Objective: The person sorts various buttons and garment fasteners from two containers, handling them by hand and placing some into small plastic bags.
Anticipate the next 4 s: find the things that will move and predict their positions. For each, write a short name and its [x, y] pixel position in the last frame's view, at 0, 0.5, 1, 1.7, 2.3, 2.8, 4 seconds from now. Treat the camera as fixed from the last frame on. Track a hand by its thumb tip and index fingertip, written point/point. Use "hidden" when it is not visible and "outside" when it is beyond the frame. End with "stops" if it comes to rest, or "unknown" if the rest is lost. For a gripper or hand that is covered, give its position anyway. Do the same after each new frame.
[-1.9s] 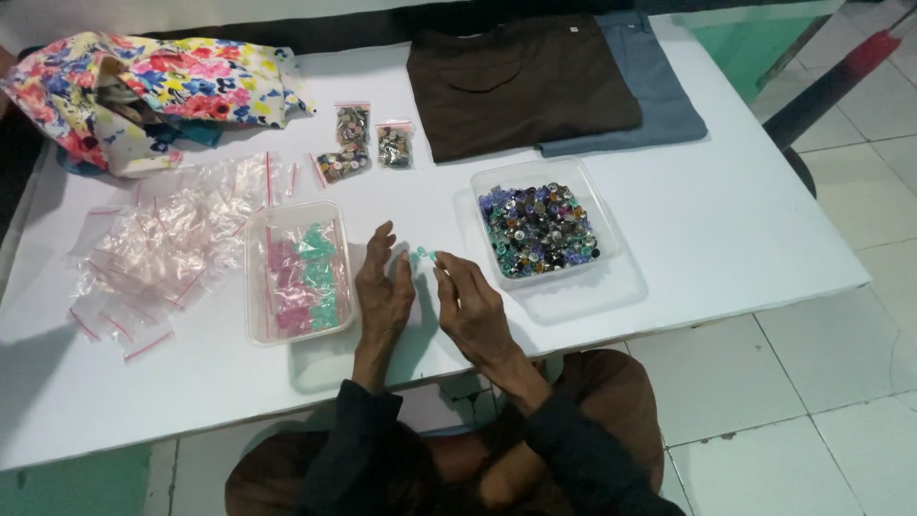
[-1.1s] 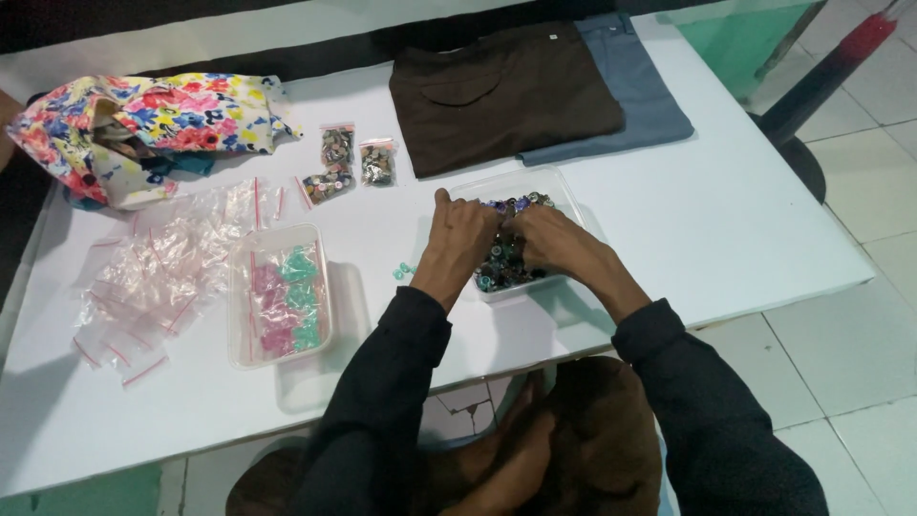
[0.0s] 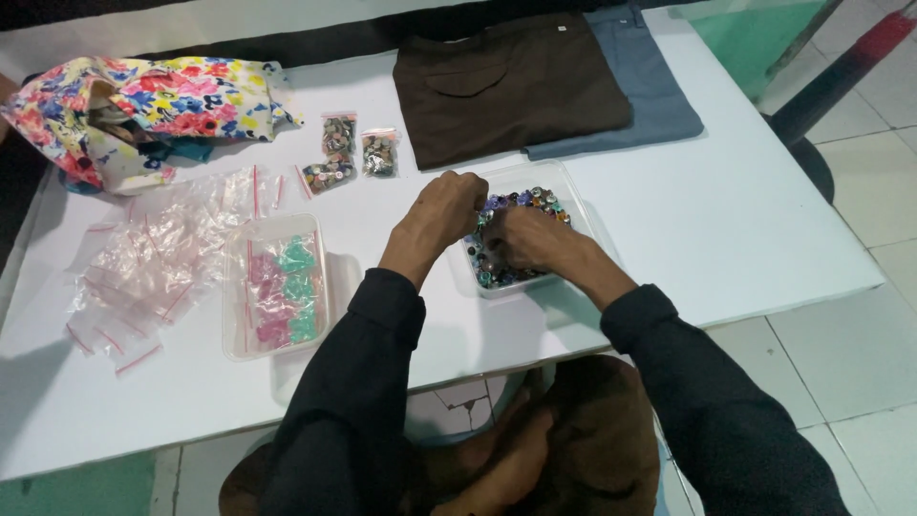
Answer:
left hand: [467, 208]/[476, 208] [490, 224]/[497, 226] [492, 231]/[495, 230] [480, 210]/[490, 216] [506, 205]/[517, 195] [498, 213]/[512, 196] [389, 277]/[392, 259]
right hand: [495, 254]/[502, 249] [528, 232]/[517, 229] [536, 228]/[529, 205] [510, 230]/[511, 238] [533, 208]/[522, 206] [529, 218]/[522, 206] [423, 278]/[412, 262]

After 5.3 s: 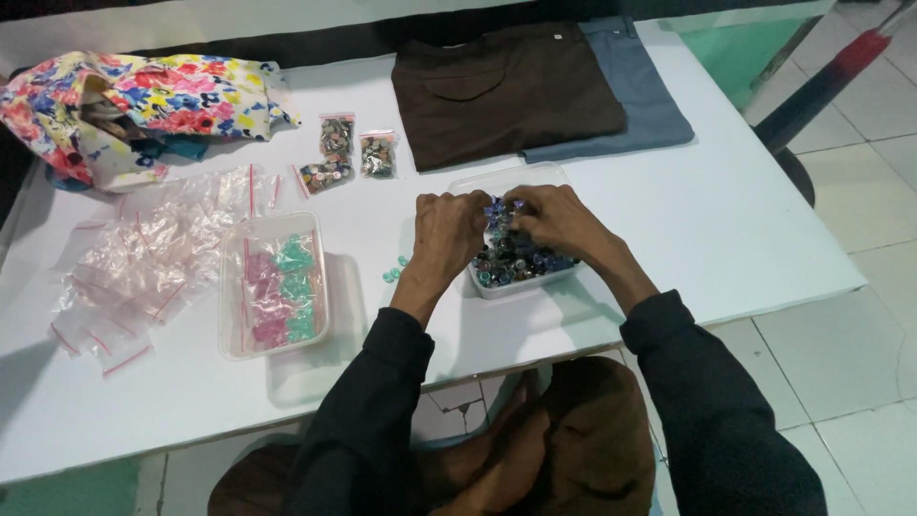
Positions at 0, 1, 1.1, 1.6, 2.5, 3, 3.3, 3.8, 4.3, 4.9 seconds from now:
left hand: [476, 219]/[487, 206] [476, 231]/[484, 228] [471, 230]/[475, 233] [480, 225]/[483, 228] [483, 204]/[498, 199] [398, 272]/[391, 261] [390, 294]/[390, 277] [387, 304]/[370, 272] [387, 308]/[377, 268] [382, 296]/[373, 268]
right hand: [517, 225]/[504, 206] [515, 224]/[512, 226] [504, 228]/[500, 231] [512, 221]/[504, 214] [521, 204]/[516, 198] [409, 276]/[402, 268] [402, 292]/[391, 284] [405, 297]/[423, 255] [417, 295]/[410, 263] [418, 288]/[413, 263]

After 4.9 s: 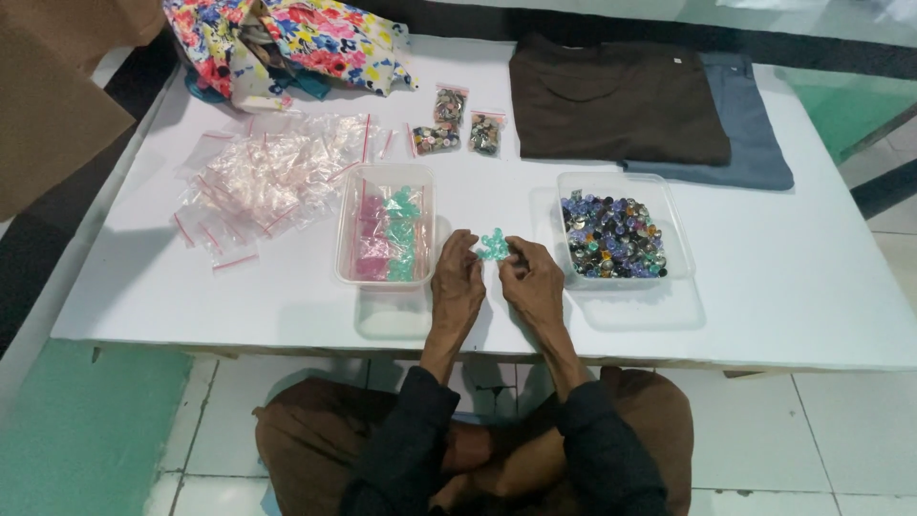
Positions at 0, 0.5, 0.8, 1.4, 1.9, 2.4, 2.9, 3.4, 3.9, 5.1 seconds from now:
small clear zip bag: [234, 251] [234, 251] [234, 251] [234, 251] [234, 251] [237, 252] [274, 275] [296, 295] [339, 323] [491, 347]
left hand: [475, 260]/[473, 233] [478, 263]/[475, 234] [478, 265]/[473, 236] [469, 293]/[468, 272] [264, 314]/[253, 283] [240, 291]/[227, 260] [257, 286]/[254, 256] [274, 284]/[280, 267] [322, 307]/[324, 300] [500, 352]/[492, 344]
right hand: [508, 262]/[508, 238] [498, 264]/[508, 238] [499, 262]/[510, 237] [493, 278]/[509, 259] [293, 336]/[279, 313] [255, 287]/[250, 261] [281, 312]/[279, 285] [300, 357]/[293, 318] [364, 349]/[351, 335] [502, 355]/[489, 340]

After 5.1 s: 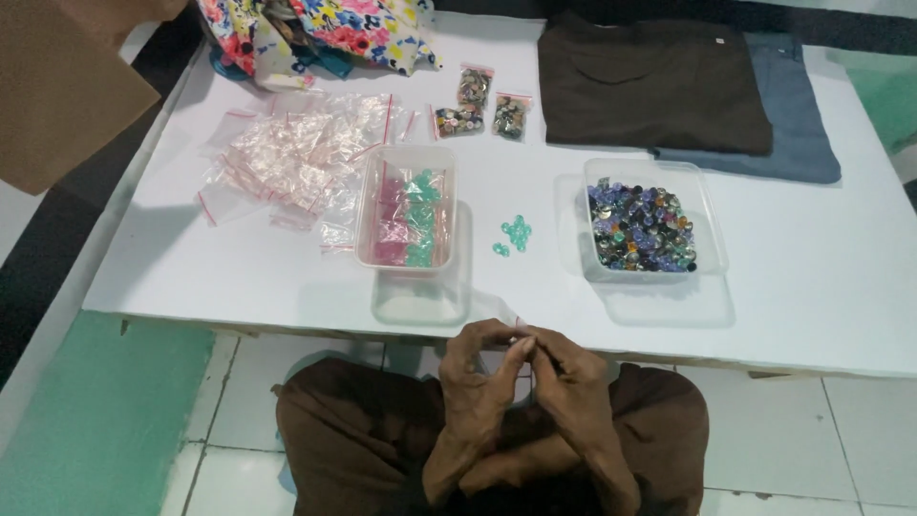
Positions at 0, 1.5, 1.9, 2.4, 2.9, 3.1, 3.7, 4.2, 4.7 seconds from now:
small clear zip bag: [517, 335] [528, 366] [517, 371] [524, 375] [508, 368] [497, 316] [500, 280] [496, 257] [495, 252]
left hand: [527, 342]/[519, 333] [522, 414]/[531, 359] [511, 428]/[540, 397] [515, 411]/[521, 390] [473, 405]/[482, 374] [473, 330]/[479, 318] [493, 275]/[493, 270] [496, 255]/[494, 251] [493, 250]/[493, 250]
right hand: [529, 344]/[515, 328] [556, 410]/[533, 382] [553, 424]/[537, 399] [551, 403]/[526, 371] [525, 398]/[504, 362] [534, 309]/[532, 270] [527, 241]/[530, 225] [538, 237]/[535, 229] [516, 237]/[508, 219]

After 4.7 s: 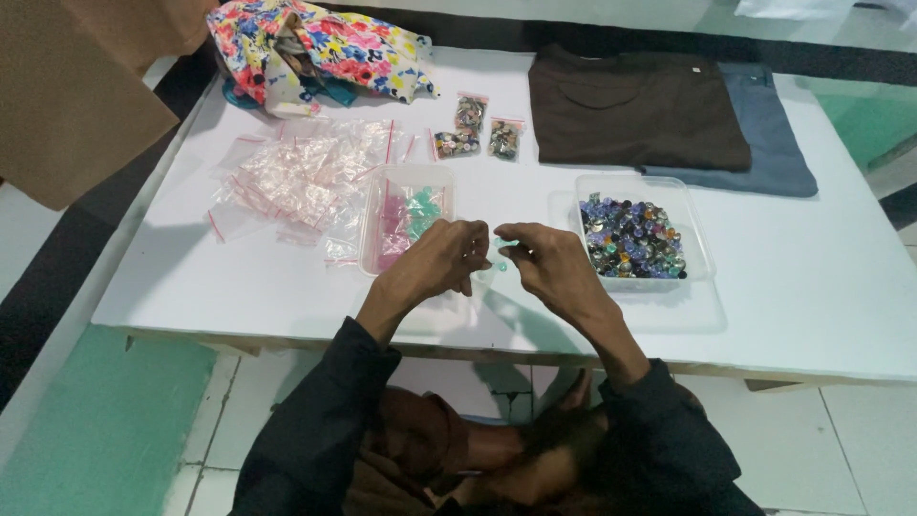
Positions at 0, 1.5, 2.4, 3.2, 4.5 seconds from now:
teal buttons: [503, 252] [493, 259] [490, 270] [490, 269] [485, 258]
left hand: [485, 264]/[485, 264] [472, 253]/[474, 254] [470, 256]/[470, 259] [468, 255]/[473, 251] [476, 249]/[474, 248]
right hand: [506, 251]/[498, 234] [501, 238]/[496, 219] [508, 250]/[499, 240] [504, 231]/[498, 219] [492, 252]/[490, 232]

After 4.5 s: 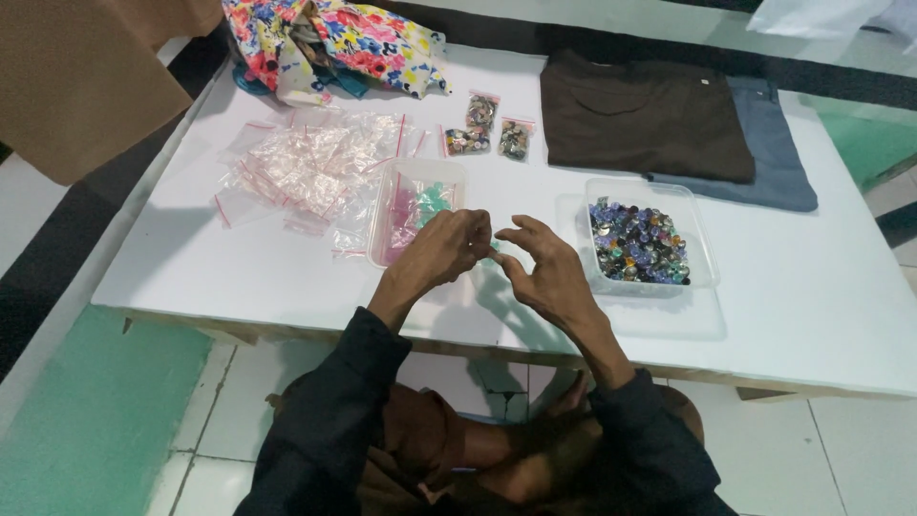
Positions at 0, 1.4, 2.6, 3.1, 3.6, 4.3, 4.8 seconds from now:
teal buttons: [494, 258] [504, 274] [494, 279] [457, 216] [425, 200] [427, 213] [426, 211]
small clear zip bag: [491, 255] [505, 263] [494, 265] [446, 203] [420, 198] [425, 210] [424, 209]
left hand: [485, 249]/[483, 248] [514, 251]/[509, 243] [490, 250]/[483, 252] [418, 190]/[405, 175] [405, 199]/[407, 163] [406, 222]/[416, 196] [409, 203]/[411, 194]
right hand: [502, 253]/[500, 233] [523, 245]/[520, 237] [515, 277]/[514, 261] [465, 197]/[471, 181] [432, 209]/[432, 192] [431, 217]/[430, 196] [430, 218]/[430, 193]

